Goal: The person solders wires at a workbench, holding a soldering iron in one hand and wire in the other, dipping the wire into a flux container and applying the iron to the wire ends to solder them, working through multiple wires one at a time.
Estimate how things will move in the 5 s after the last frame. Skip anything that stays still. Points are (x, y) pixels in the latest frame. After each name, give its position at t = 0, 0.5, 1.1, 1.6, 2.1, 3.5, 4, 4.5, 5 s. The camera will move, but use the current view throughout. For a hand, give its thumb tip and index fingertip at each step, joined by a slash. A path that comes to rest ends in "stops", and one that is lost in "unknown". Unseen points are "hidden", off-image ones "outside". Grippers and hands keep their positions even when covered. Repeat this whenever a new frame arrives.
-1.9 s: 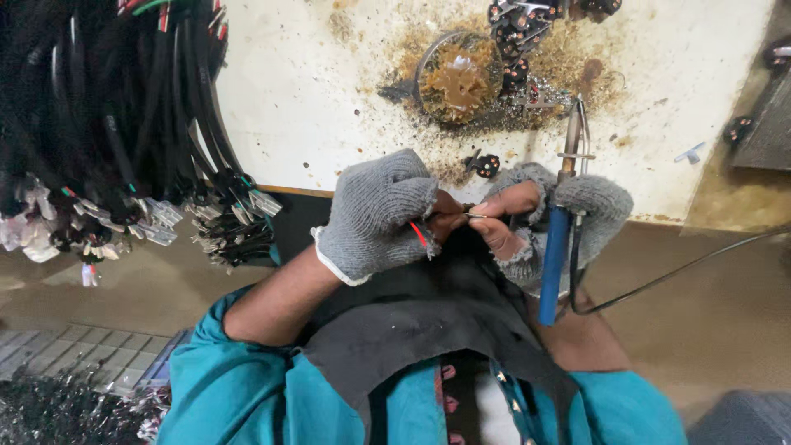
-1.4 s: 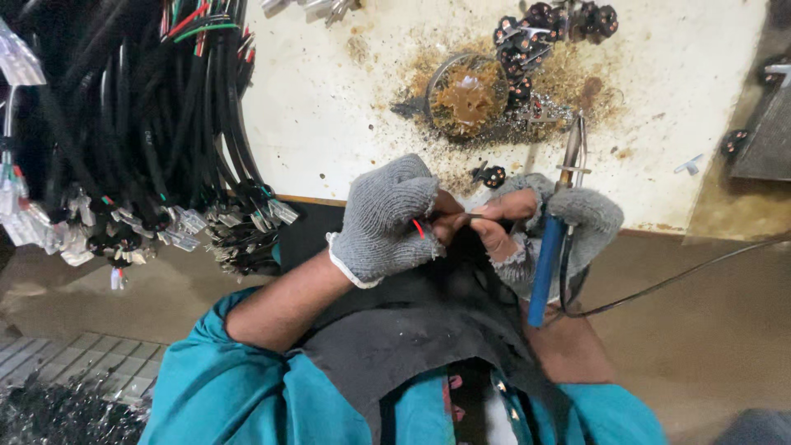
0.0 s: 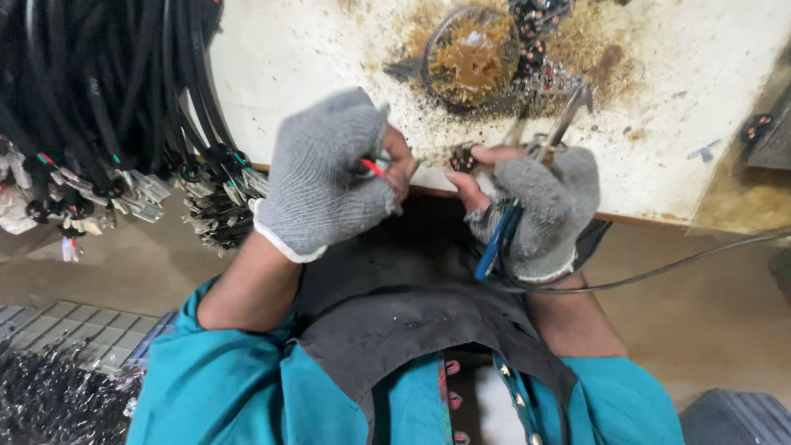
blue-handled soldering iron: (525, 188) (525, 235) (510, 246) (501, 245) (511, 243) (581, 205) (541, 181) (542, 188) (554, 200)
black cable with red and green wires: (368, 167) (424, 182) (434, 182) (436, 184) (436, 182) (437, 180) (438, 179) (440, 182) (444, 188)
left hand: (413, 157)/(400, 156) (443, 195)/(440, 170) (450, 187)/(435, 166) (449, 195)/(436, 166) (456, 185)/(436, 162) (451, 180)/(437, 162) (453, 186)/(438, 162) (451, 199)/(445, 156) (443, 195)/(439, 181)
right hand: (456, 173)/(482, 153) (499, 225)/(514, 198) (488, 227)/(501, 236) (477, 222)/(495, 240) (479, 235)/(494, 220) (534, 191)/(549, 168) (483, 173)/(519, 150) (462, 182)/(491, 177) (475, 189)/(478, 189)

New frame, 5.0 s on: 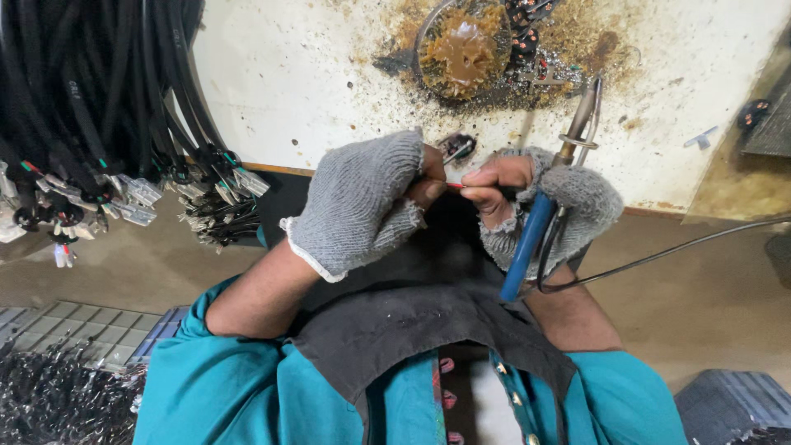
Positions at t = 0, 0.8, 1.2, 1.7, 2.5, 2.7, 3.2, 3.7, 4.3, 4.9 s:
blue-handled soldering iron: (550, 192) (556, 205) (600, 166) (598, 164) (592, 174) (591, 175) (589, 177) (567, 206) (521, 184) (515, 187)
black cable with red and green wires: (439, 183) (430, 198) (360, 57) (362, 56) (369, 50) (366, 51) (369, 50) (423, 224) (422, 170) (443, 159)
small round black switch: (459, 147) (447, 139) outside outside outside outside outside (477, 171) (453, 159) (455, 154)
left hand: (437, 191)/(433, 177) (446, 209)/(427, 204) (400, 65)/(374, 62) (407, 63)/(378, 61) (406, 58)/(382, 56) (407, 58)/(379, 55) (402, 53)/(378, 61) (451, 250)/(432, 237) (434, 182)/(426, 171) (440, 180)/(427, 162)
right hand: (471, 182)/(473, 182) (471, 206)/(483, 195) (520, 135)/(552, 137) (518, 136)/(533, 142) (513, 147)/(521, 151) (513, 143)/(522, 150) (503, 146)/(514, 152) (469, 197)/(498, 164) (462, 170)/(473, 156) (465, 166)/(467, 153)

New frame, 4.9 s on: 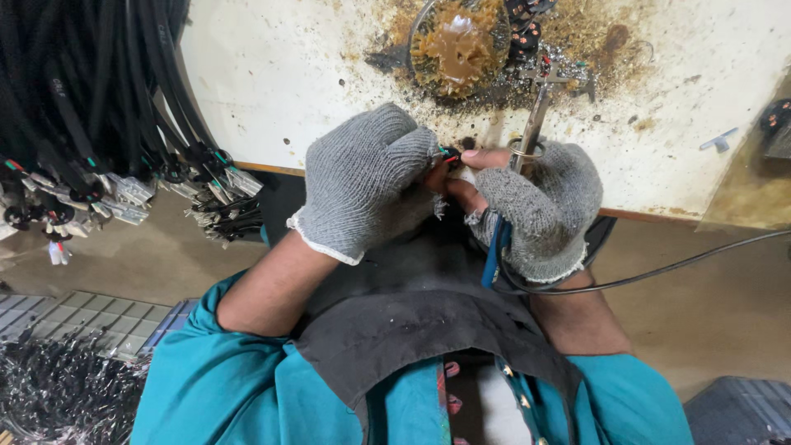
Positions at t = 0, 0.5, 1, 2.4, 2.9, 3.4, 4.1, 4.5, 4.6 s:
blue-handled soldering iron: (513, 192) (510, 250) (499, 249) (499, 252) (557, 243) (767, 46) (594, 161) (549, 182) (547, 192)
small round black switch: hidden hidden hidden hidden hidden hidden (515, 151) (493, 164) (485, 171)
left hand: (436, 182)/(422, 163) (440, 172)/(424, 159) (437, 174)/(428, 153) (439, 174)/(426, 156) (436, 180)/(429, 153) (441, 168)/(423, 170) (444, 170)/(425, 171) (444, 164)/(422, 165) (443, 164)/(423, 164)
right hand: (461, 168)/(462, 155) (480, 232)/(495, 220) (474, 237)/(483, 244) (471, 246)/(471, 230) (527, 210)/(534, 198) (659, 24)/outside (507, 150)/(561, 119) (490, 171)/(496, 150) (486, 172)/(486, 153)

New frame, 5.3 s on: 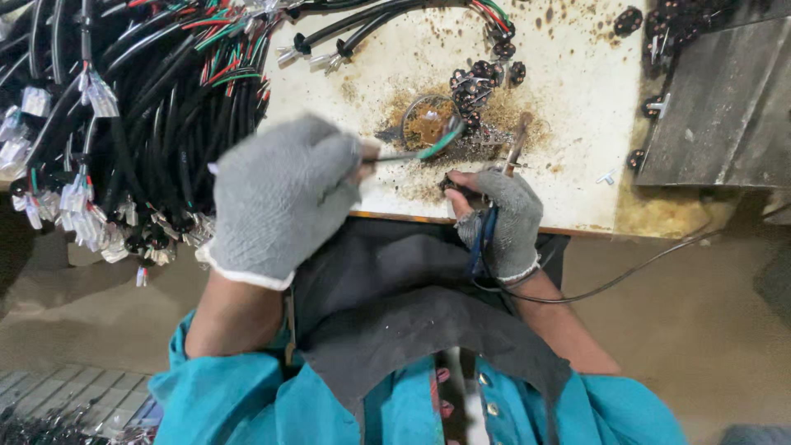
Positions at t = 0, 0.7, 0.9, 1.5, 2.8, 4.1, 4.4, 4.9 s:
blue-handled soldering iron: (493, 204) (493, 211) (495, 218) (514, 203) (547, 220) (541, 227) (514, 221) (505, 220)
black cable with red and green wires: (389, 157) outside outside outside hidden hidden hidden hidden
small round black switch: (449, 184) (435, 213) (435, 220) (436, 201) (443, 191) stops
black cable with red and green wires: hidden hidden hidden hidden (411, 232) (418, 229) (420, 216) (387, 198)
left hand: (379, 157)/(369, 140) (420, 218)/(433, 206) (424, 224)/(424, 214) (425, 217)/(414, 215) (379, 259)/(373, 240) (429, 235)/(427, 226) (435, 222)/(430, 217) (410, 187)/(399, 189)
right hand: (451, 192)/(457, 175) (442, 213)/(449, 212) (444, 221)/(452, 219) (459, 183)/(474, 183) (477, 218)/(481, 211) (463, 223)/(488, 216) (449, 221)/(463, 208) (454, 205)/(464, 206)

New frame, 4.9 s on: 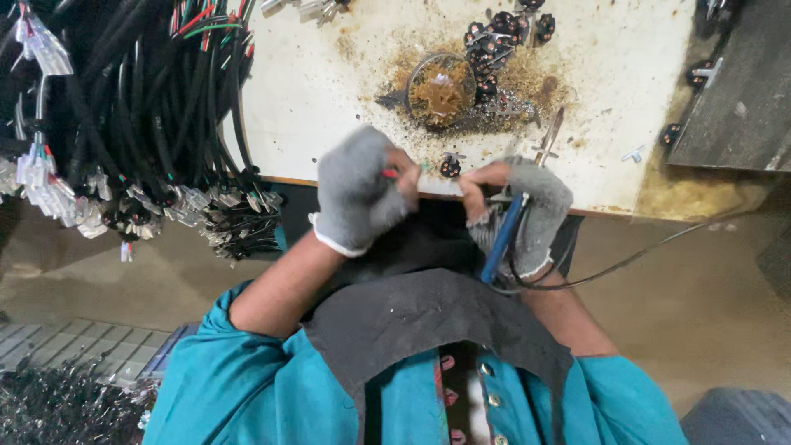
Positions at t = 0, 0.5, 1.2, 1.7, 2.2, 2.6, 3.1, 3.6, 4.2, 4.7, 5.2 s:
blue-handled soldering iron: (519, 201) (498, 192) (498, 194) (491, 237) (478, 236) (478, 238) (479, 239) (478, 236) (478, 235) (501, 198) (505, 176)
black cable with red and green wires: (388, 174) (391, 110) (421, 178) (428, 174) stops
left hand: (415, 162)/(402, 164) (418, 116)/(398, 111) (420, 188)/(420, 174) (425, 187)/(421, 169) (427, 184)/(420, 169) stops
right hand: (463, 183)/(473, 184) (460, 175)/(477, 170) (445, 194)/(462, 160) (461, 227)/(473, 214) (452, 211)/(464, 236) (457, 214)/(469, 233) (460, 218)/(467, 228) (457, 219)/(470, 233) (456, 216)/(469, 240) (481, 184)/(486, 159) (457, 174)/(458, 166)

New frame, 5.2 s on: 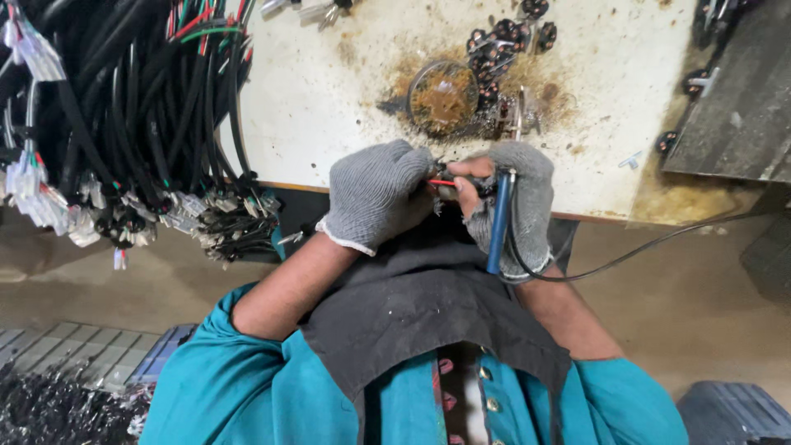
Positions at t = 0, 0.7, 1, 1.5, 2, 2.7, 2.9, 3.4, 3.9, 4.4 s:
blue-handled soldering iron: (506, 183) (516, 196) (491, 209) (507, 199) (506, 201) (508, 202) (506, 203) (506, 206) (526, 191) (525, 190)
small round black switch: (442, 173) (444, 192) (434, 156) (435, 153) (441, 163) (432, 152) (433, 156) (420, 144) (381, 46) (392, 42)
black cable with red and green wires: (433, 182) (423, 212) (418, 188) (420, 188) (419, 196) (421, 193) (424, 195) (423, 200) (368, 101) (374, 98)
left hand: (430, 186)/(420, 178) (426, 206)/(427, 199) (426, 192)/(420, 195) (430, 194)/(423, 191) (419, 209)/(418, 196) (422, 199)/(424, 194) (423, 206)/(427, 198) (434, 211)/(421, 204) (397, 105)/(382, 107) (405, 101)/(390, 102)
right hand: (458, 180)/(459, 172) (457, 191)/(462, 186) (446, 211)/(463, 193) (444, 198)/(450, 189) (445, 200)/(475, 190) (445, 199)/(456, 192) (446, 201)/(460, 193) (447, 206)/(488, 188) (476, 169)/(483, 169) (477, 167)/(482, 166)

